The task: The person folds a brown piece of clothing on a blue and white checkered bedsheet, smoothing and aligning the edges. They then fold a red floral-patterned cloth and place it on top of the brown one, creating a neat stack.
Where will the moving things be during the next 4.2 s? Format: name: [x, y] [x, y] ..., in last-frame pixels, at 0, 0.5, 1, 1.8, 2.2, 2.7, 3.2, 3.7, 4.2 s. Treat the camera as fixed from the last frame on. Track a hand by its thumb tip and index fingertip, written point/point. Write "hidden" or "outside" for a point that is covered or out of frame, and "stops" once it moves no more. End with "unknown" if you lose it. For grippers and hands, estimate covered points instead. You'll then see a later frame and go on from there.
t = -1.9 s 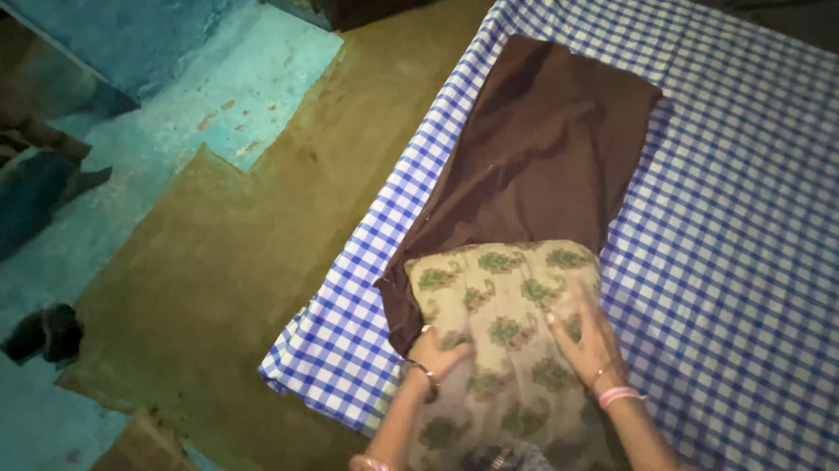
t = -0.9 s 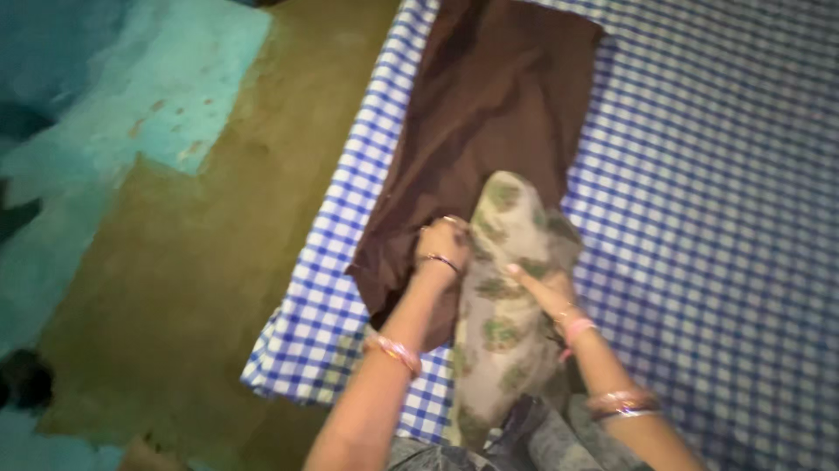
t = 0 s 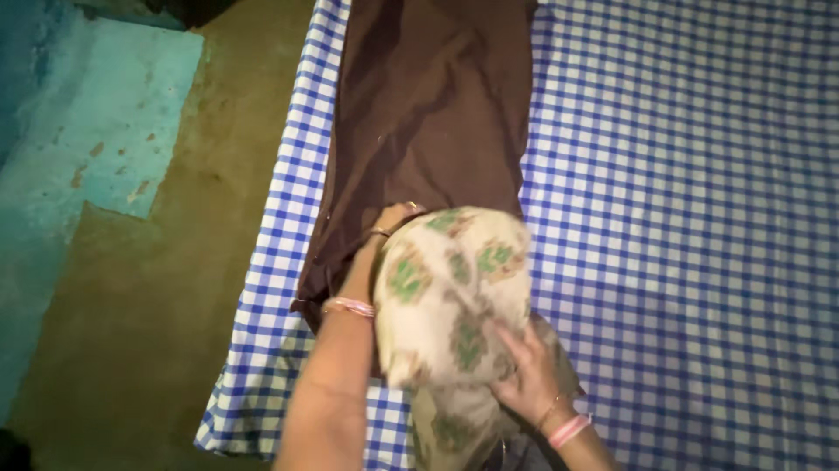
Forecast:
brown pillowcase: [426, 131] [451, 147] [456, 146] [459, 122] [467, 125] [490, 127] [490, 133] [439, 180] [460, 199]
beige floral pillow: [461, 334] [451, 340] [485, 329] [491, 294] [506, 283] [508, 324] [439, 328] [479, 348] [442, 334]
left hand: [420, 228]/[420, 229] [446, 216]/[446, 206] [411, 231]/[407, 210] [419, 191]/[417, 180] [452, 211]/[458, 203] [545, 197]/[546, 166] [570, 170]/[572, 176] [509, 298]/[515, 235] [405, 286]/[393, 291]
right hand: [501, 387]/[498, 322] [464, 337]/[467, 295] [476, 291]/[504, 265] [482, 267]/[490, 220] [485, 225]/[513, 203] [468, 231]/[491, 225] [473, 253]/[471, 263] [490, 238]/[491, 240] [502, 215]/[500, 209]

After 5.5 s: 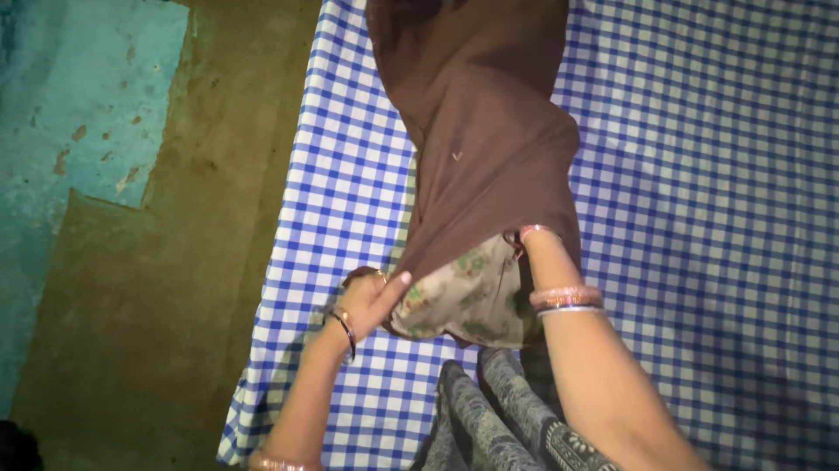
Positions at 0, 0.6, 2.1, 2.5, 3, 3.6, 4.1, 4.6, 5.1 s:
brown pillowcase: [482, 124] [476, 126] [455, 152] [443, 137] [421, 125] [422, 124] [394, 159] [187, 459] outside
beige floral pillow: hidden hidden hidden [455, 295] [440, 272] [422, 231] [398, 315] [220, 324] outside
left hand: [404, 276]/[391, 303] [464, 231]/[487, 172] [367, 280]/[373, 232] [351, 275]/[333, 262] [336, 298]/[352, 315] [411, 199]/[366, 163] [404, 211]/[384, 144] outside unknown

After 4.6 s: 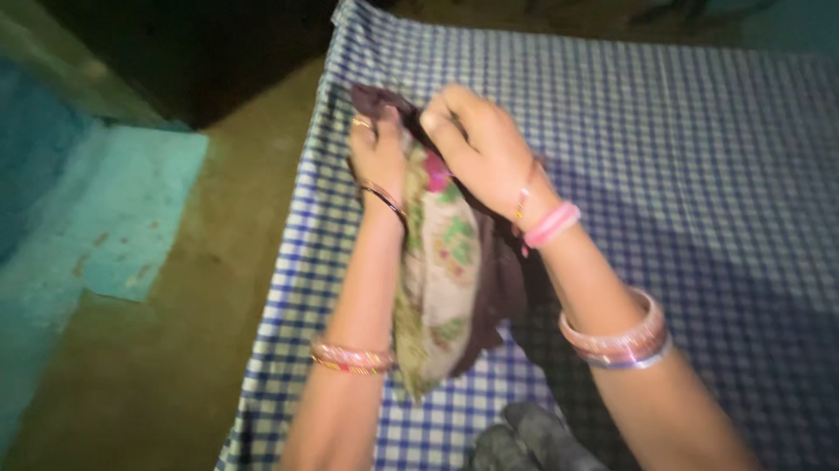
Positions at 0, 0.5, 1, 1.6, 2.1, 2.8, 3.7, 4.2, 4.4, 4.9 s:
brown pillowcase: [488, 262] [360, 235] [392, 189] [336, 73] [342, 49] [346, 216] [442, 255] [496, 255] stops
beige floral pillow: [437, 268] [322, 223] [343, 165] hidden hidden hidden hidden hidden hidden hidden
left hand: [388, 111]/[393, 111] outside [287, 218]/[279, 228] outside outside [275, 236]/[262, 243] [444, 201]/[426, 171] [501, 219]/[484, 183] [490, 208]/[478, 180] [480, 198]/[462, 171]
right hand: [428, 120]/[437, 126] [352, 23]/[338, 24] outside outside outside [417, 177]/[413, 181] [454, 187]/[463, 164] [488, 187]/[490, 168] [497, 183]/[499, 165] [498, 198]/[511, 173]

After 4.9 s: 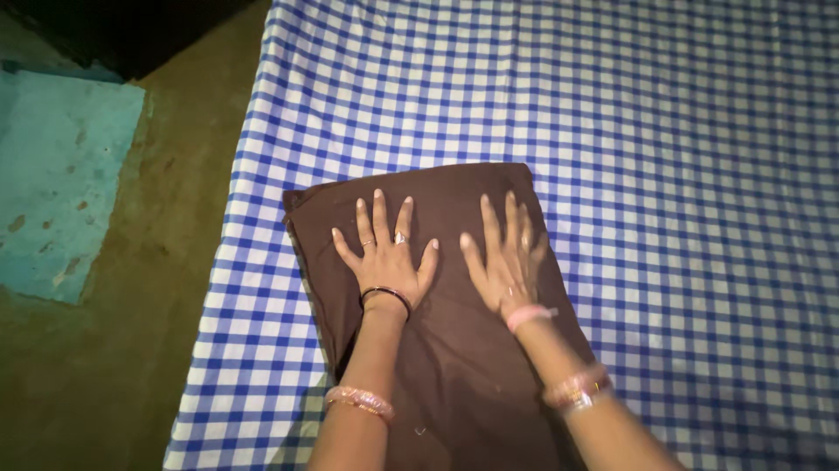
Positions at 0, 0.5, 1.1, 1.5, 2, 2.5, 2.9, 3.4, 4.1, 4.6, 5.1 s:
brown pillowcase: [446, 340] [446, 340] [446, 340] [446, 340] [440, 332] [422, 362] [405, 362] [404, 364] [406, 358] [423, 355] [413, 376]
left hand: [435, 244]/[407, 199] [406, 240]/[368, 200] [514, 420]/[503, 353] [519, 423]/[500, 357] [507, 467]/[494, 449] outside outside outside outside outside outside
right hand: [466, 241]/[489, 199] [498, 274]/[518, 233] [518, 290]/[533, 248] [534, 307]/[549, 266] [557, 410]/[564, 355] [584, 461]/[595, 444] outside/[573, 454] outside/[576, 448] outside outside outside

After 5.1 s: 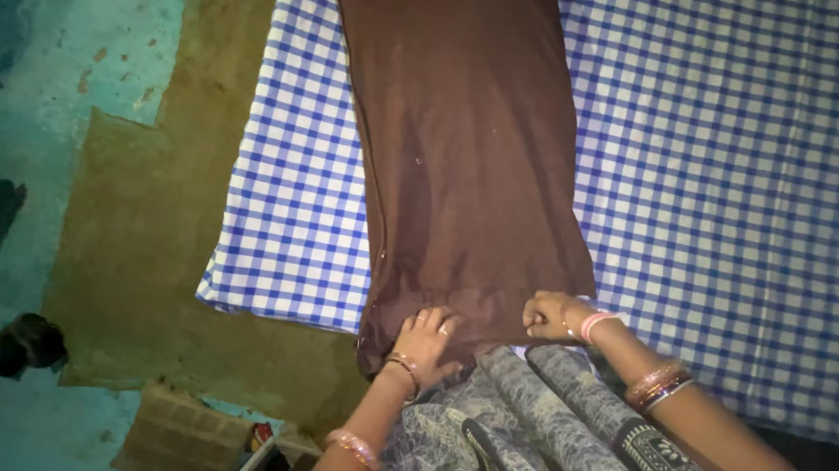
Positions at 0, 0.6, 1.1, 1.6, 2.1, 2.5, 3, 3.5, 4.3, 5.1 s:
brown pillowcase: [469, 137] [472, 125] [453, 116] [445, 109] [438, 111] [440, 106] [445, 111] [463, 123] stops
left hand: [452, 360]/[453, 317] [439, 338]/[434, 334] [402, 305]/[387, 302] [375, 274]/[371, 267] [377, 278]/[368, 270] [353, 294]/[359, 267] [327, 233]/[322, 225] [372, 255]/[356, 218] [444, 281]/[424, 238] [388, 187]/[371, 189]
right hand: [528, 332]/[531, 324] [492, 353]/[490, 324] [490, 309]/[494, 301] [516, 301]/[519, 277] [521, 292]/[524, 281] [522, 274]/[527, 267] [577, 230]/[562, 246] [551, 267]/[568, 239] [557, 274]/[572, 241] [581, 189]/[588, 182]

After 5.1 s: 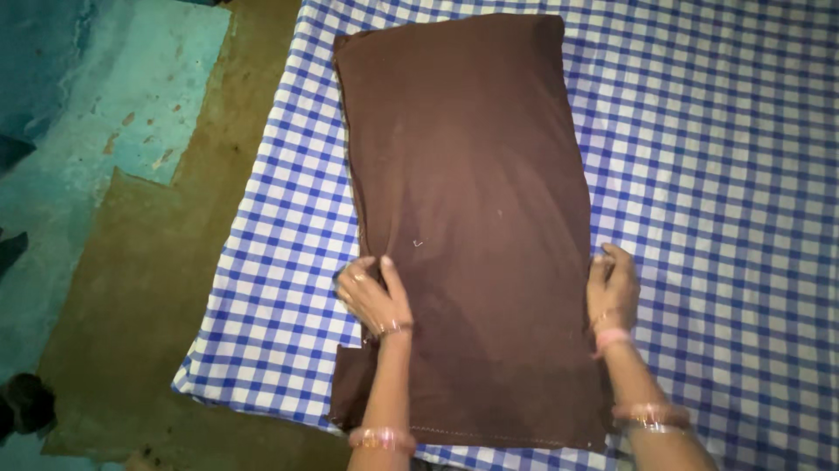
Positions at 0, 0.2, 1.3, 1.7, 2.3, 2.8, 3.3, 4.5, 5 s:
brown pillowcase: [469, 216] [468, 204] [449, 223] [437, 230] [437, 230] [437, 230] [437, 230] [448, 228] [449, 226]
left hand: [386, 256]/[368, 258] [392, 235]/[369, 244] [334, 189]/[307, 180] [423, 138]/[408, 98] [442, 92]/[432, 63] [411, 67]/[391, 42] [409, 128]/[399, 94] [380, 157]/[373, 129] [373, 112]/[369, 97]
right hand: [597, 255]/[605, 246] [569, 227]/[580, 236] [563, 160]/[583, 153] [464, 124]/[463, 88] [451, 89]/[458, 62] [445, 51]/[461, 25] [407, 109]/[411, 86] [361, 100]/[380, 56] [385, 83]/[402, 47]

